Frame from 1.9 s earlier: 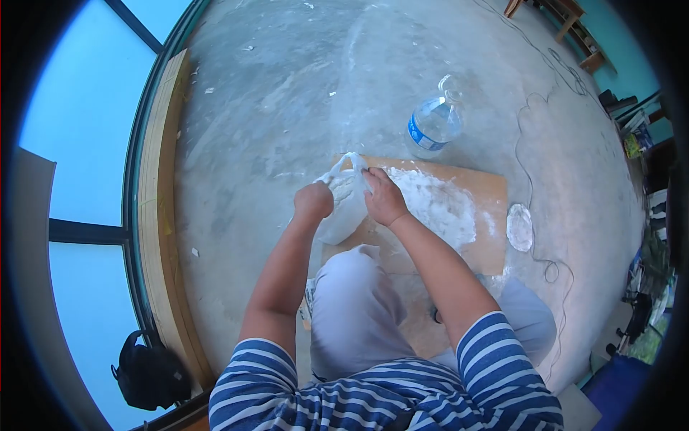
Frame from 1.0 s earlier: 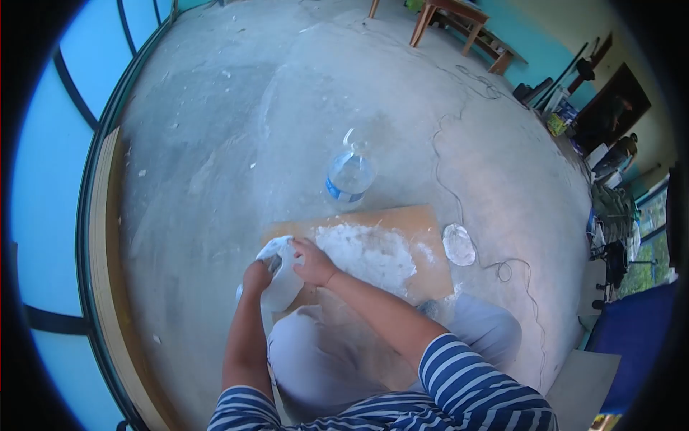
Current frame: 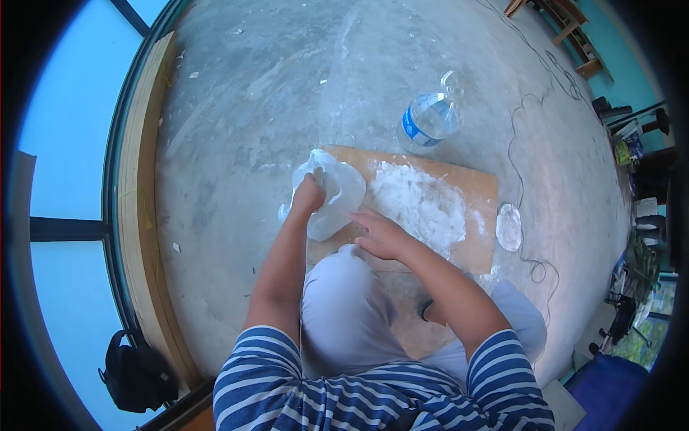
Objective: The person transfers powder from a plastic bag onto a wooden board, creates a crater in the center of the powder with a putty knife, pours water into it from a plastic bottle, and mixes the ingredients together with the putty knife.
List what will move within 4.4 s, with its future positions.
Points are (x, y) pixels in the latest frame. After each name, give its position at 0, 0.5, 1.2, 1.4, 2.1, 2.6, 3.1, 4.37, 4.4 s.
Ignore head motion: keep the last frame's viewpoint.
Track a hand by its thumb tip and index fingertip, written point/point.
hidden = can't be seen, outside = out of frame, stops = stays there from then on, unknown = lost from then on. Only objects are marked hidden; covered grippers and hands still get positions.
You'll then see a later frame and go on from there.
wide putty knife with wooden handle: (319, 178) (322, 194) (314, 203) (312, 204) (278, 194) (376, 133) (430, 203) (285, 210) (288, 210)
left hand: (318, 189)/(314, 184) (328, 202)/(320, 197) (319, 195)/(316, 188) (311, 195)/(310, 188) (269, 185)/(271, 179) (367, 121)/(370, 116) (429, 198)/(425, 193) (284, 205)/(284, 194) (288, 207)/(289, 196)
right hand: (359, 241)/(348, 214) (503, 287)/(508, 257) (509, 280)/(516, 259) (510, 280)/(516, 260) (508, 282)/(514, 261) (507, 281)/(514, 258) (514, 284)/(518, 264) (506, 278)/(513, 261) (505, 277)/(512, 259)

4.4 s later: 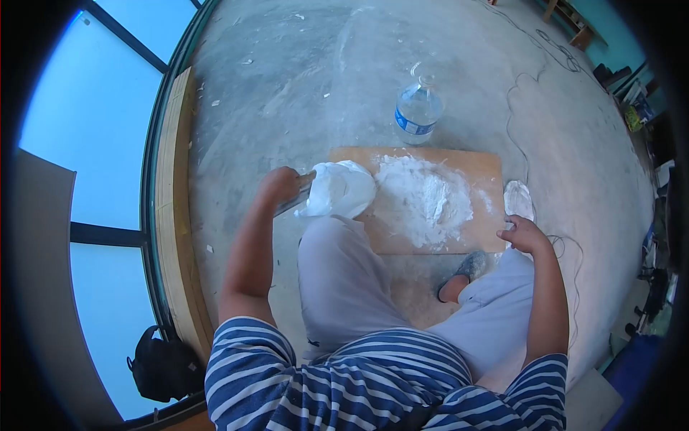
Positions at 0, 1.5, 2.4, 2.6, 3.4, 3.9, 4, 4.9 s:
wide putty knife with wooden handle: (295, 192) hidden (326, 199) (312, 201) (277, 170) (398, 147) (416, 164) (393, 141)
left hand: (294, 188)/(295, 181) (336, 192)/(337, 186) (319, 193)/(320, 191) (303, 195)/(306, 191) (262, 163)/(273, 160) (389, 137)/(393, 137) (407, 156)/(409, 153) (380, 141)/(384, 133)

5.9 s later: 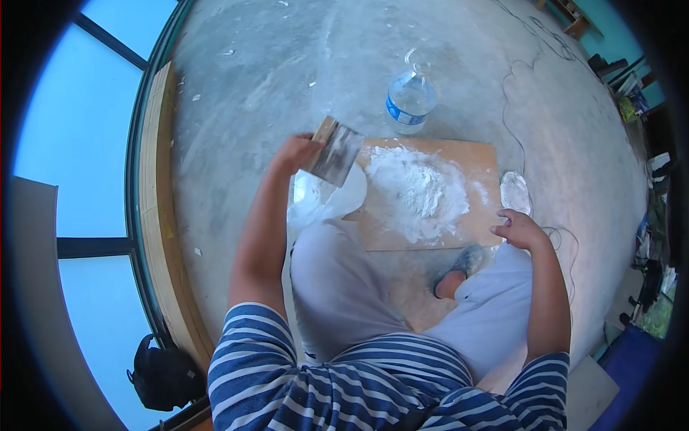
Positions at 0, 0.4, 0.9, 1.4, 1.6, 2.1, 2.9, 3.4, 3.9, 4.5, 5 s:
wide putty knife with wooden handle: (334, 151) (290, 172) (319, 200) (327, 175) (329, 183) (325, 188) (319, 197) (280, 196) (300, 129) (403, 180) (437, 152)
left hand: (324, 142)/(322, 142) (283, 160)/(281, 157) (326, 179)/(323, 176) (323, 181)/(317, 176) (327, 186)/(324, 184) (332, 188)/(328, 185) (318, 188)/(320, 184) (261, 193)/(266, 189) (281, 124)/(288, 119) (396, 176)/(394, 177) (428, 157)/(429, 153)

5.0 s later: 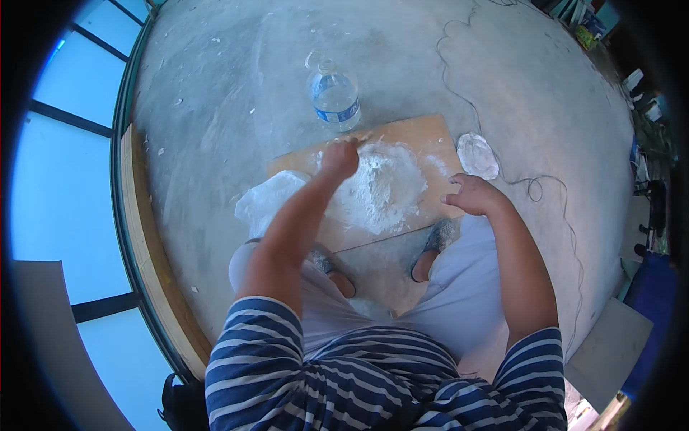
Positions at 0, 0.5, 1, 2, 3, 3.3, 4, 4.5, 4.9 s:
white plastic bag of powder: (269, 201) (269, 201) (269, 201) (269, 201) (265, 208) (267, 199) (236, 206) stops
wide putty knife with wooden handle: (360, 141) (228, 238) (249, 230) (258, 213) (222, 216) (227, 218) (264, 205) (266, 195) (275, 195)
left hand: (351, 149)/(353, 145) (213, 233)/(211, 233) (241, 218)/(240, 221) (248, 204)/(243, 209) (221, 221)/(211, 211) (226, 227)/(210, 214) (264, 216)/(257, 208) (260, 202)/(256, 197) (272, 204)/(272, 202)
right hand: (445, 200)/(454, 180) (439, 200)/(448, 180) (428, 198)/(440, 178) (429, 201)/(440, 182) (282, 229)/(280, 214) (273, 229)/(268, 216) (254, 190)/(248, 176) (261, 198)/(247, 183) (265, 196)/(250, 181)

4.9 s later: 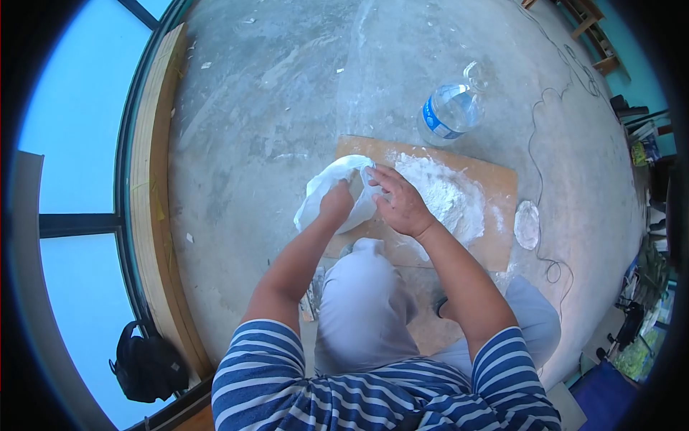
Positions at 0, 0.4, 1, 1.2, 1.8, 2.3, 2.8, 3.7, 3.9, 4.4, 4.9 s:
white plastic bag of powder: (340, 193) (341, 193) (342, 193) (340, 194) (345, 195) (342, 200) (345, 206) (354, 197) stops
wide putty knife with wooden handle: (353, 183) (355, 182) (351, 191) (352, 191) (351, 196) (336, 193) (330, 195) (421, 151) (432, 186) (474, 190) (380, 122)
left hand: (347, 193)/(345, 189) (347, 187)/(344, 180) (350, 186)/(343, 175) (354, 187)/(347, 177) (350, 186)/(350, 181) (332, 181)/(334, 178) (320, 190)/(324, 187) (418, 142)/(416, 141) (429, 178)/(425, 177) (467, 203)/(463, 194) (370, 121)/(358, 104)
right hand: (379, 198)/(367, 170) (383, 199)/(370, 169) (386, 207)/(373, 176) (385, 206)/(372, 176) (387, 202)/(374, 175) (375, 200)/(364, 172) (378, 202)/(374, 171) (531, 240)/(542, 212) (539, 244)/(547, 217) (539, 244)/(548, 218) (539, 249)/(548, 225)

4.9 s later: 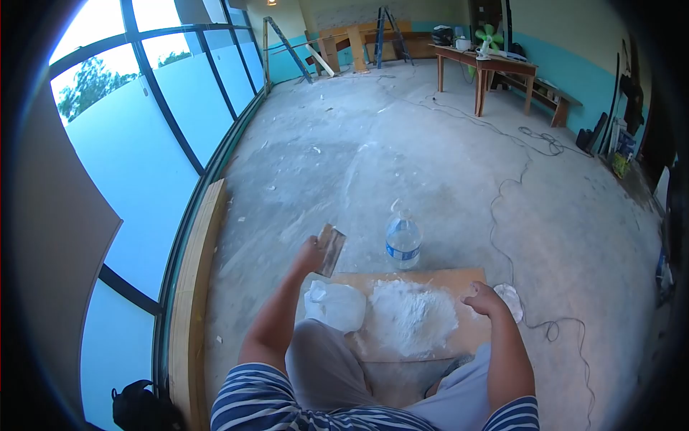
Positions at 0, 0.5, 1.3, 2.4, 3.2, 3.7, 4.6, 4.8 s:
wide putty knife with wooden handle: (328, 250) (283, 317) (316, 313) hidden (311, 320) (283, 303) (423, 298) (443, 290)
left hand: (321, 249)/(317, 242) (279, 317)/(274, 316) (315, 303)/(310, 301) (342, 303)/(344, 300) (305, 315)/(306, 314) (274, 298)/(278, 296) (418, 305)/(415, 301) (432, 289)/(437, 288)
right hand: (463, 302)/(474, 284) (459, 302)/(470, 285) (456, 303)/(466, 291) (451, 304)/(458, 290) (451, 302)/(460, 288) (458, 298)/(467, 284) (464, 298)/(471, 284) (461, 297)/(471, 276)

